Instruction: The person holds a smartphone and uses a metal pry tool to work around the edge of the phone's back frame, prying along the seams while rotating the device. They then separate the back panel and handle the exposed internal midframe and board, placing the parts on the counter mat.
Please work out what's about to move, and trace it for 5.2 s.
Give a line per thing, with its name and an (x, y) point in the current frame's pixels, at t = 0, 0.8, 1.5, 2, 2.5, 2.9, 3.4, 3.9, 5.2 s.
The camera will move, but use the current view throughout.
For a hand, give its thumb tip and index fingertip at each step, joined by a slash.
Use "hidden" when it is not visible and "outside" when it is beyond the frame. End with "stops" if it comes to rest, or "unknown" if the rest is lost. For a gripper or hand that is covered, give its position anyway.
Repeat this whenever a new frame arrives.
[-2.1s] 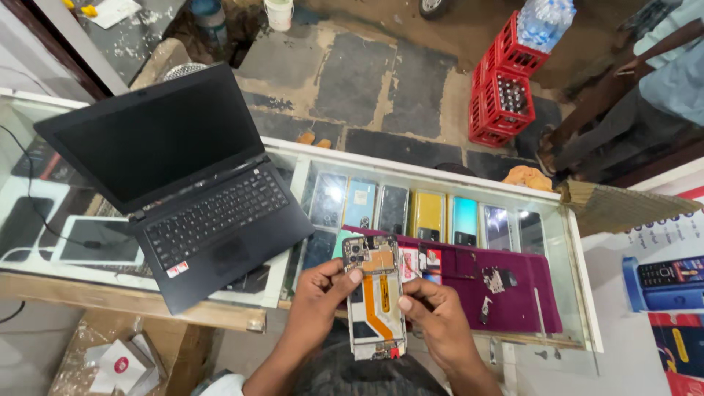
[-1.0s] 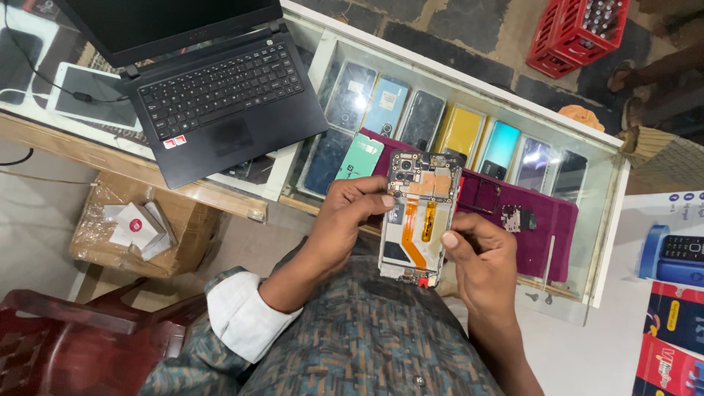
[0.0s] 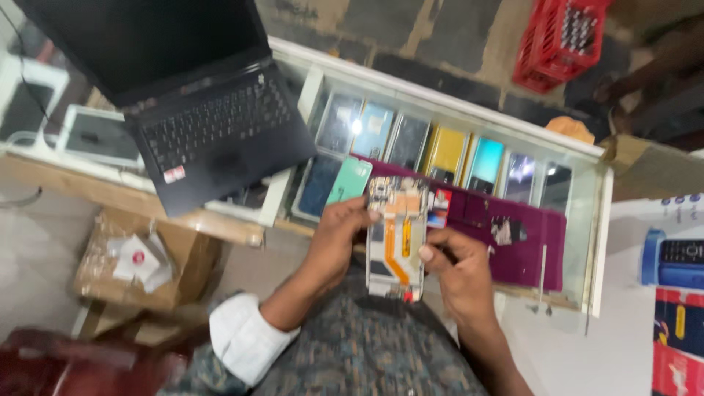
opened smartphone with exposed board and orange flex cable: (396, 239) (396, 239) (431, 251) (463, 276) (493, 306) (513, 318) (524, 325) (526, 324) (535, 327)
left hand: (376, 213)/(393, 208) (397, 216)/(406, 211) (432, 232)/(440, 227) (463, 260)/(471, 256) (496, 293)/(499, 285) (517, 303)/(519, 297) (529, 311)/(531, 303) (533, 310)/(535, 302) (543, 314)/(544, 306)
right hand: (421, 249)/(419, 247) (420, 250)/(416, 249) (455, 256)/(447, 255) (485, 282)/(475, 280) (514, 310)/(504, 306) (535, 321)/(522, 316) (546, 328)/(530, 321) (546, 325)/(531, 319) (554, 331)/(541, 326)

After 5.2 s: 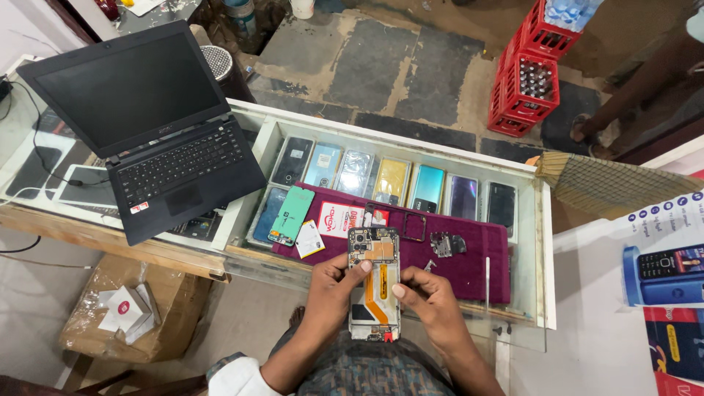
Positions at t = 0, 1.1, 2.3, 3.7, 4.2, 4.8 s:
opened smartphone with exposed board and orange flex cable: (374, 284) (362, 278) (358, 277) (327, 303) outside outside
left hand: (368, 264)/(379, 261) (357, 255)/(369, 252) (352, 254)/(365, 252) (320, 280)/(334, 277) (213, 383)/(233, 383) outside
right hand: (396, 289)/(391, 289) (385, 280)/(379, 280) (381, 281)/(376, 280) (350, 309)/(346, 306) outside outside

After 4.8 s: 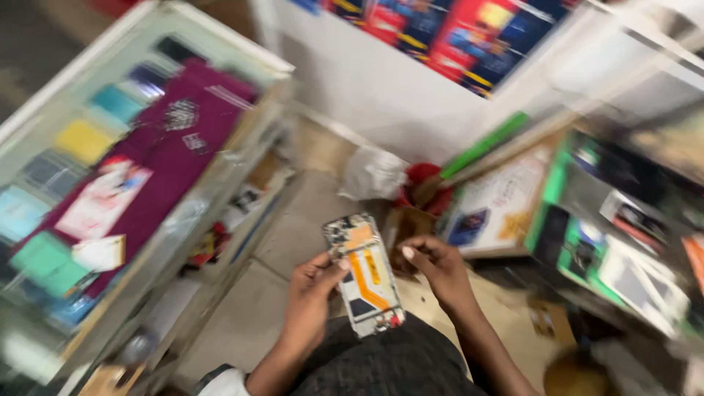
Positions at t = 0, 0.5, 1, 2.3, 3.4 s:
opened smartphone with exposed board and orange flex cable: (363, 275) (570, 332) (581, 345) (264, 275) (171, 106)
left hand: (347, 261)/(357, 252) (549, 323)/(554, 311) (566, 342)/(564, 326) (260, 299)/(249, 270) (179, 94)/(176, 97)
right hand: (408, 251)/(404, 249) (608, 266)/(643, 255) (618, 254)/(661, 239) (290, 302)/(270, 246) (199, 109)/(160, 85)

